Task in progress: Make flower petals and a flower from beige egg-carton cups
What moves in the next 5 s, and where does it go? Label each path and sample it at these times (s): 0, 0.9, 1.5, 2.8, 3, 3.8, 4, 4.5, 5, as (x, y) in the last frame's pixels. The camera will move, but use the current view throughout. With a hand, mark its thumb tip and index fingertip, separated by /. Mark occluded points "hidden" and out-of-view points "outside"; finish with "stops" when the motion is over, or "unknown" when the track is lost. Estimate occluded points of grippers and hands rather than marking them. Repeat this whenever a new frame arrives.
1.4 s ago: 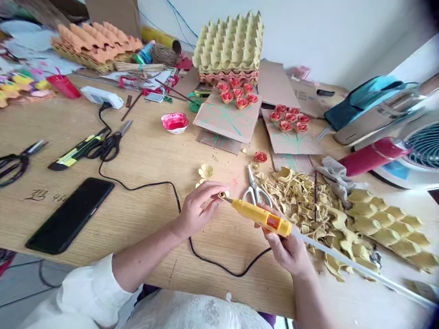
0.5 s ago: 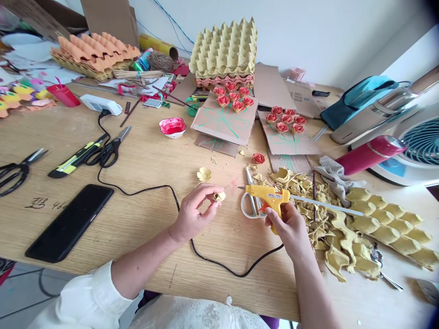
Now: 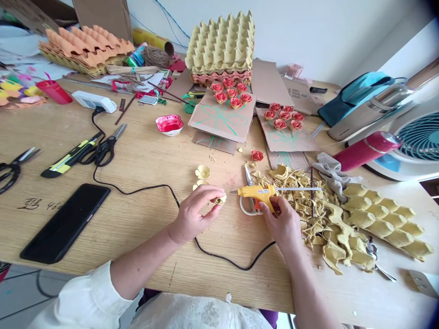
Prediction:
small rolled beige flower bud: (221, 199) (223, 205) (231, 218) (232, 220) (232, 221) (233, 218) stops
left hand: (218, 204)/(227, 197) (221, 208)/(228, 204) (232, 224)/(236, 217) (233, 225)/(236, 217) (233, 226)/(236, 218) (229, 222)/(239, 216) (230, 220)/(237, 213) (229, 218)/(235, 216) (231, 219)/(235, 216)
right hand: (260, 203)/(266, 202) (255, 214)/(254, 206) (237, 223)/(233, 214) (238, 224)/(235, 214) (238, 223)/(235, 215) (242, 220)/(237, 211) stops

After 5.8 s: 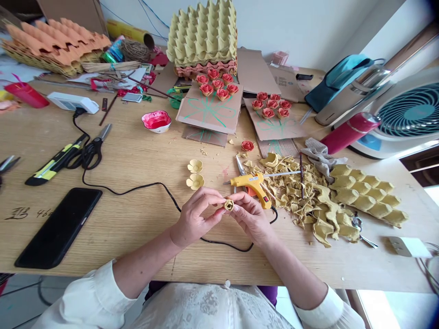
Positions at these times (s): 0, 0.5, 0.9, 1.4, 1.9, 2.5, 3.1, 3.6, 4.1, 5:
small rolled beige flower bud: (228, 206) (229, 207) (231, 209) (230, 213) (255, 208) (226, 215) (213, 195) stops
beige egg-carton petal cup: (195, 166) (195, 166) (195, 166) (195, 166) (195, 166) (195, 166) (195, 166) (195, 166) (195, 166) (230, 208)
left hand: (223, 207)/(226, 204) (226, 210)/(226, 206) (226, 215)/(228, 195) (211, 198)/(210, 199) (150, 163)/(161, 179) (227, 223)/(234, 214) (214, 198)/(216, 194) (214, 201)/(216, 189) (186, 175)/(192, 169) (224, 203)/(227, 204)
right hand: (233, 207)/(229, 201) (235, 207)/(229, 203) (236, 204)/(226, 204) (234, 205)/(224, 210) (260, 201)/(249, 201) (231, 209)/(225, 209) (262, 189)/(263, 183) (254, 192)/(260, 184) (258, 188)/(262, 181) (240, 210)/(232, 202)

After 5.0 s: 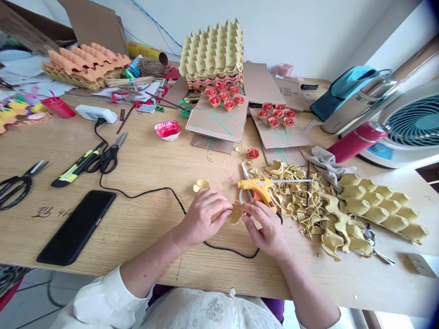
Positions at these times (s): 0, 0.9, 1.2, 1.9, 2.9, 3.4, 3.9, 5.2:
small rolled beige flower bud: (217, 202) (217, 202) (217, 202) (187, 178) hidden hidden hidden hidden
beige egg-carton petal cup: (235, 214) (240, 204) (244, 202) (240, 206) (236, 207) (244, 200) hidden (214, 216)
beige egg-carton petal cup: (202, 186) (203, 188) (203, 188) (202, 189) (203, 189) (196, 176) (189, 173) (183, 173)
left hand: (229, 209)/(232, 211) (208, 195)/(210, 179) (221, 207)/(221, 203) (188, 181)/(190, 172) (205, 196)/(208, 179) (203, 184)/(199, 169) (200, 181)/(191, 165) (195, 182)/(185, 165)
right hand: (245, 217)/(237, 208) (248, 217)/(245, 216) (251, 215)/(248, 215) (251, 218)/(246, 218) (244, 217)/(241, 214) (251, 214)/(251, 213) unknown

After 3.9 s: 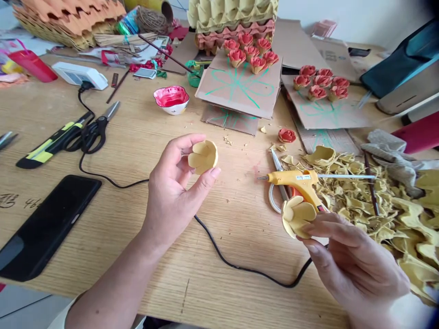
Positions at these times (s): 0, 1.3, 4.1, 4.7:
beige egg-carton petal cup: hidden (244, 224) (266, 218) (268, 221)
beige egg-carton petal cup: (203, 156) (196, 154) (261, 219) (258, 218)
left hand: (224, 169)/(208, 142) (218, 172)/(200, 138) (272, 247)/(274, 210) (276, 250)/(279, 209)

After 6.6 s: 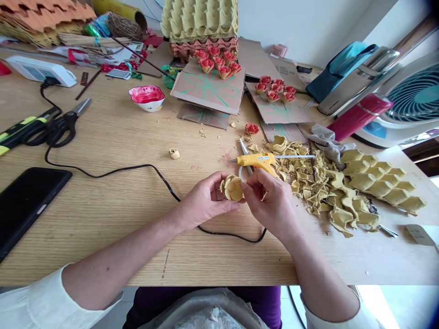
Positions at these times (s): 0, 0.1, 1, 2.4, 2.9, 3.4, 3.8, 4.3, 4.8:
yellow hot glue gun: (259, 161) (259, 161) (259, 161) (259, 161) (259, 162) (259, 162) (258, 162) (270, 151) (267, 152)
beige egg-carton petal cup: (235, 188) (234, 188) (225, 191) (217, 190) (221, 191) stops
beige egg-carton petal cup: (228, 189) (228, 190) (221, 190) (219, 194) (223, 195) (220, 197) (220, 198) (222, 198) (215, 181)
left hand: (247, 206)/(237, 186) (245, 207)/(238, 184) (233, 187)/(235, 185) (214, 194)/(226, 186) (218, 192)/(227, 182) (215, 179)/(219, 179) (225, 206)/(232, 189) (220, 209)/(225, 197) (216, 200)/(217, 205)
right hand: (244, 186)/(250, 194) (243, 186)/(250, 194) (235, 188)/(244, 197) (263, 176)/(260, 179) (261, 175)/(269, 171) (254, 175)/(268, 171) (251, 176)/(266, 169) (262, 171)/(277, 163) (260, 173)/(274, 161)

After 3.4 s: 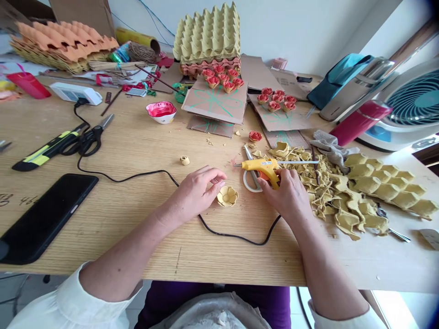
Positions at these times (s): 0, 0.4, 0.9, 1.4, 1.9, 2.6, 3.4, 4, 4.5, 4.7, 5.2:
yellow hot glue gun: (263, 166) (262, 166) (273, 156) (270, 157) (269, 157) (266, 159) (268, 157) stops
beige egg-carton petal cup: (227, 196) (228, 195) (227, 196) (229, 195) (224, 181) (219, 173) (216, 160) (220, 163) stops
beige egg-carton petal cup: (227, 198) (227, 199) (229, 199) (223, 183) stops
left hand: (222, 182)/(226, 182) (232, 208)/(238, 191) (227, 210)/(232, 199) (223, 202)/(225, 206) (218, 191)/(221, 197) (214, 175)/(212, 179) (215, 165)/(206, 163) (218, 167)/(211, 168) stops
right hand: (258, 179)/(272, 175) (255, 180)/(270, 173) (265, 174)/(280, 167) (264, 176)/(277, 165) (262, 177)/(276, 165) (261, 178)/(274, 166) (263, 178)/(277, 162) (264, 177)/(279, 162) (265, 177)/(278, 162) (266, 177)/(280, 162) (269, 176)/(279, 162)

